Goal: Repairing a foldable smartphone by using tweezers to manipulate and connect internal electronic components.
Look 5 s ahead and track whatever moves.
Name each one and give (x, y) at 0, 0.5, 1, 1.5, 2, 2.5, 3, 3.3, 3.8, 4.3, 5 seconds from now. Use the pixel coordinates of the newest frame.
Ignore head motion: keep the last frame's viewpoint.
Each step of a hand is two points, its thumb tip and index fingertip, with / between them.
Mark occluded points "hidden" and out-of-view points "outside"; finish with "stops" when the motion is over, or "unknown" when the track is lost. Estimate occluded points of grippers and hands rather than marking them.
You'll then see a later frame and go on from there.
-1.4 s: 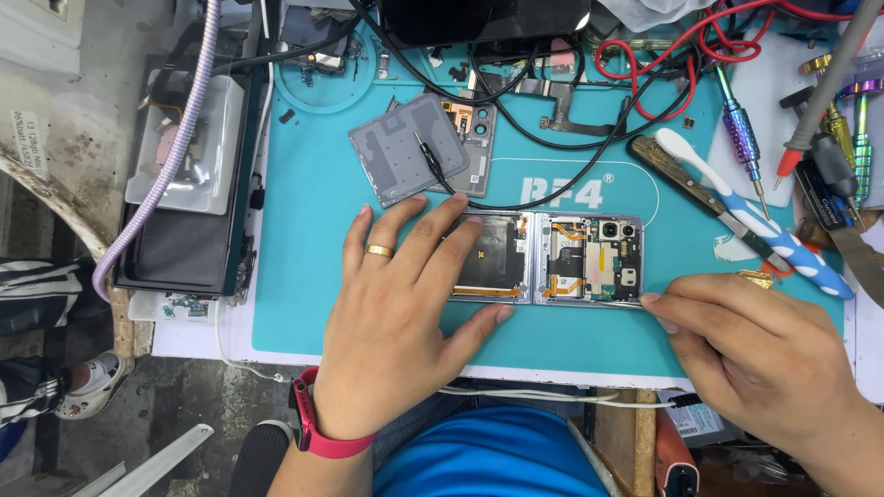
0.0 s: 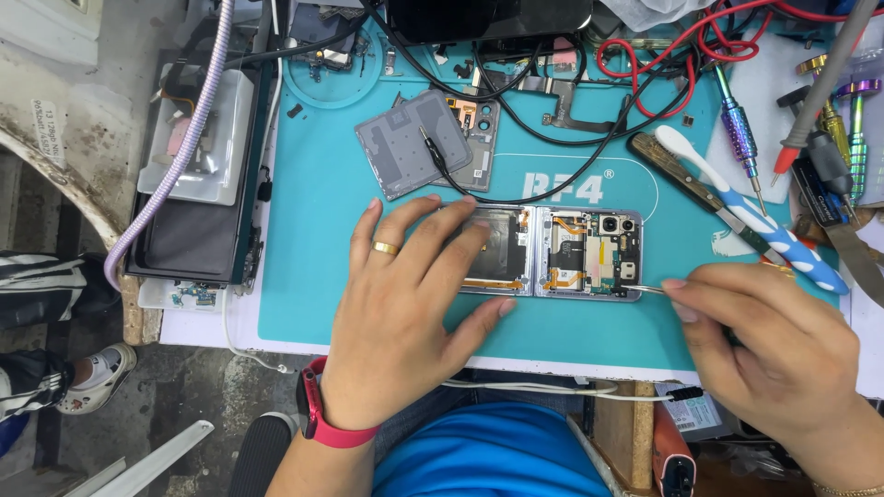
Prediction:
curved metal tweezers: (698, 297) (661, 369) (712, 312) (689, 307) (691, 309) (700, 310) (714, 308) (706, 305) (700, 326) (771, 296) (731, 359)
left hand: (510, 298)/(485, 233) (616, 378)/(635, 344) (561, 369)/(582, 343) (522, 310)/(520, 238) (523, 292)/(502, 216) (520, 292)/(502, 221) (521, 293)/(503, 222) (522, 295)/(504, 224) (536, 315)/(524, 258) (616, 484)/(650, 478) (530, 318)/(511, 226)
right hand: (686, 299)/(673, 290) (667, 374)/(649, 354) (701, 319)/(697, 296) (676, 310)/(663, 306) (677, 316)/(675, 315) (696, 320)/(677, 308) (703, 315)/(688, 306) (705, 315)/(673, 296) (698, 339)/(677, 321) (745, 311)/(763, 281) (685, 348)/(677, 294)

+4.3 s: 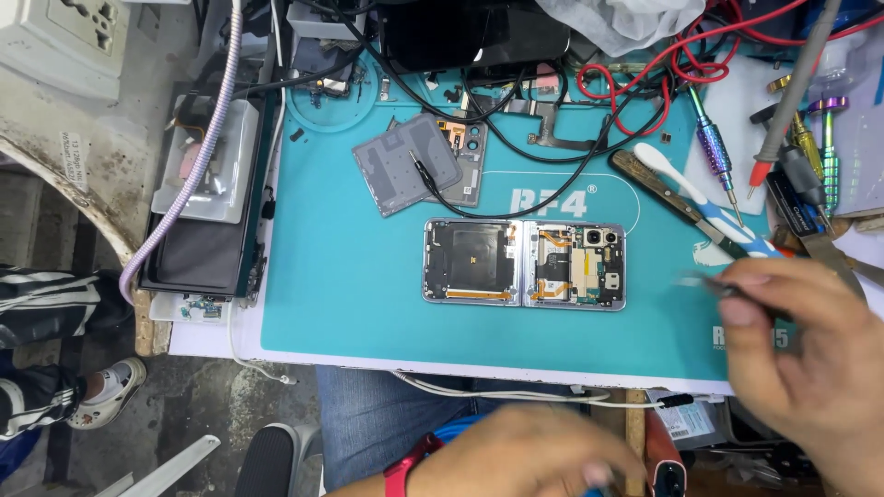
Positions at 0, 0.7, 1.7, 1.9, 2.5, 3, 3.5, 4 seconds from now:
curved metal tweezers: (753, 295) (712, 356) (708, 351) (709, 347) (710, 344) (705, 350) (716, 351) (735, 340)
left hand: (599, 475)/(636, 473) (518, 319)/(497, 231) (511, 303)/(492, 229) (512, 306)/(492, 229) stops
right hand: (729, 311)/(744, 281) (669, 346)/(660, 295) (663, 329)/(646, 317) (662, 326)/(647, 315) (664, 322)/(647, 314) (660, 329)/(646, 318) (669, 326)/(655, 319) (678, 316)/(671, 295)

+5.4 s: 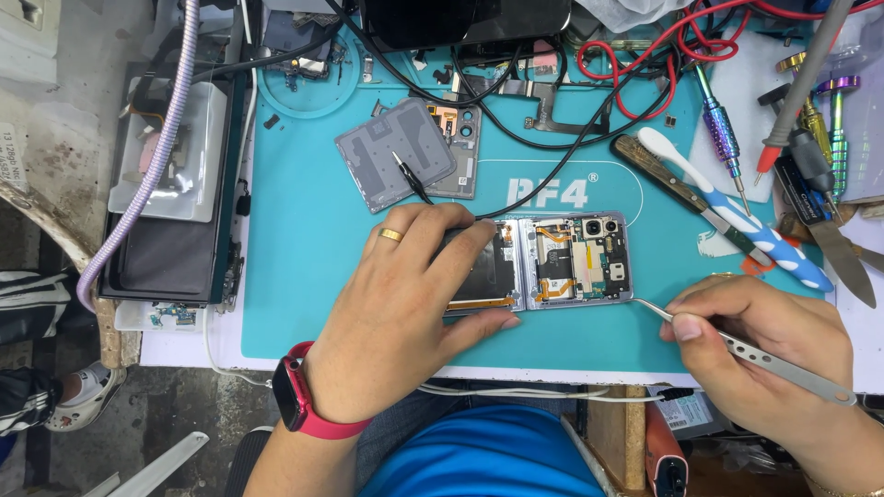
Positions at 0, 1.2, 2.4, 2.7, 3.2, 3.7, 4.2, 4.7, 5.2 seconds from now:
curved metal tweezers: (742, 349) (742, 346) (734, 350) (777, 327) (798, 325) (748, 308) (667, 449) (649, 417) (626, 296)
left hand: (515, 316)/(491, 228) (516, 316)/(490, 228) (516, 319)/(491, 230) (531, 309)/(510, 251) (645, 325)/(674, 306) (627, 385)/(648, 385) (591, 437)/(592, 418) (558, 406)/(534, 403) (448, 296)/(437, 256)
right hand: (679, 320)/(675, 317) (681, 316)/(678, 312) (670, 321)/(667, 319) (727, 302)/(723, 296) (758, 295)/(745, 289) (769, 308)/(733, 275) (693, 489)/(642, 420) (686, 447)/(626, 386) (614, 306)/(595, 287)

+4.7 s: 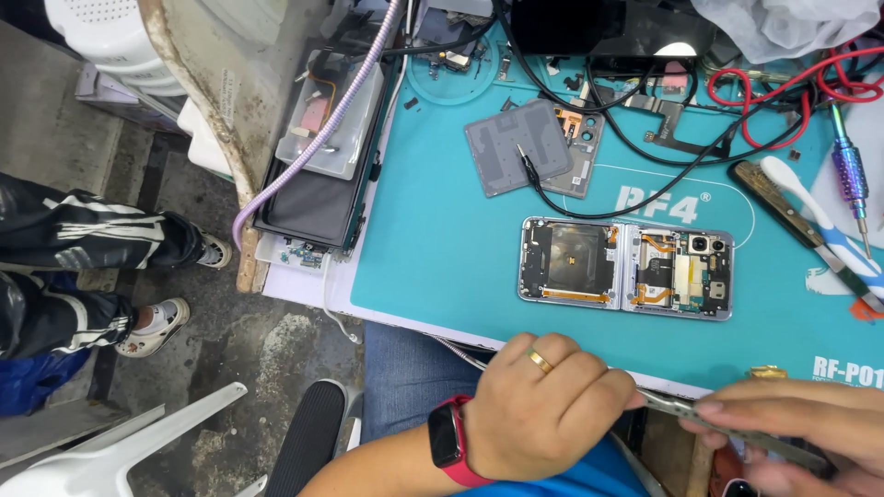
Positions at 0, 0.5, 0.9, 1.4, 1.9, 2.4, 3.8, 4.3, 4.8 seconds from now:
curved metal tweezers: (725, 425) (715, 310) (741, 314) (737, 332) (729, 332) (729, 333) (719, 333) (720, 332) (731, 334)
opened foldable smartphone: (624, 266) (624, 266) (629, 270) (662, 275) stops
left hand: (644, 391)/(614, 388) (545, 277)/(542, 240) (552, 316)/(557, 250) (596, 309)/(604, 269) (590, 298)/(609, 277) (590, 298)/(612, 274) (569, 296)/(608, 281) stops
right hand: (752, 468)/(695, 400) (700, 318)/(684, 296) (718, 322)/(708, 301) (741, 337)/(714, 329) (724, 339)/(703, 329) (721, 345)/(699, 327) (713, 343)/(681, 323) (714, 343)/(684, 323) (729, 346)/(698, 324)

